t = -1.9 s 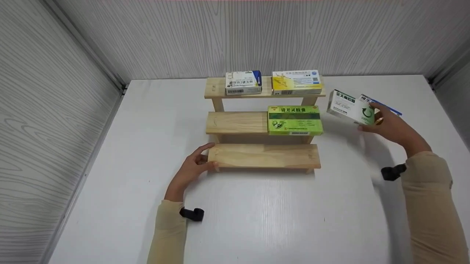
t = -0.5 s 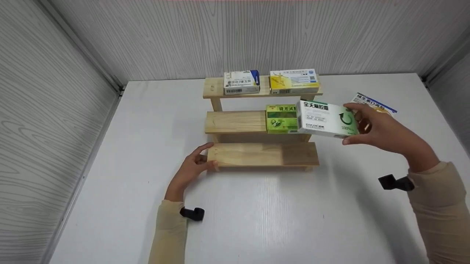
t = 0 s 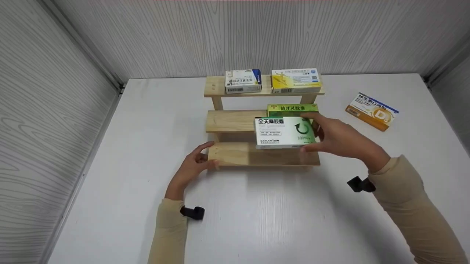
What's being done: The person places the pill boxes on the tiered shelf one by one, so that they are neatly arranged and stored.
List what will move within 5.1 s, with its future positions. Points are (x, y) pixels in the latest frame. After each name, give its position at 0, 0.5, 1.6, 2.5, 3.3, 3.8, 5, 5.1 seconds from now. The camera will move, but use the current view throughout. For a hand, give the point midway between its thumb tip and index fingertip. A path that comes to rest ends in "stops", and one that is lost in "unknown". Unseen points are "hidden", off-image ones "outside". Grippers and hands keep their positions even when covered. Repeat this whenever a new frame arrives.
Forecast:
white and green pill box: (285, 133) (254, 133) (232, 119) stops
right hand: (297, 130) (266, 130) (244, 117) (246, 113) (301, 94) (353, 83) (392, 118) (388, 120)

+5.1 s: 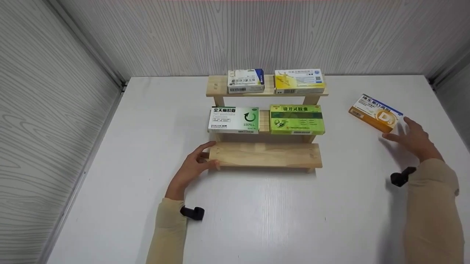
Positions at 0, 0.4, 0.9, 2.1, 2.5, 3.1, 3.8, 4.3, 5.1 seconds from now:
orange, white and blue vitamin D box: (376, 113) (376, 113) (375, 112) (380, 112) (379, 111) (378, 111) (375, 127) (372, 140) (371, 139)
right hand: (392, 122) (387, 125) (386, 115) (384, 127) (385, 120) (375, 114) (376, 130) (373, 144) (375, 143)

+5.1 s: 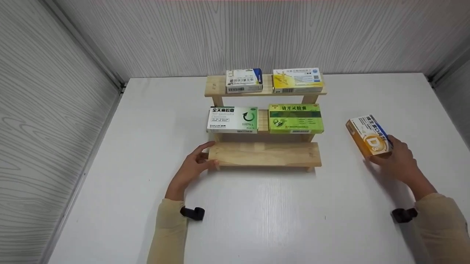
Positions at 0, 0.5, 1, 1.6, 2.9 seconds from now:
orange, white and blue vitamin D box: (369, 137) (381, 126) (369, 134) (319, 171) (290, 152)
right hand: (374, 141) (388, 134) (384, 144) (335, 174) (302, 153)

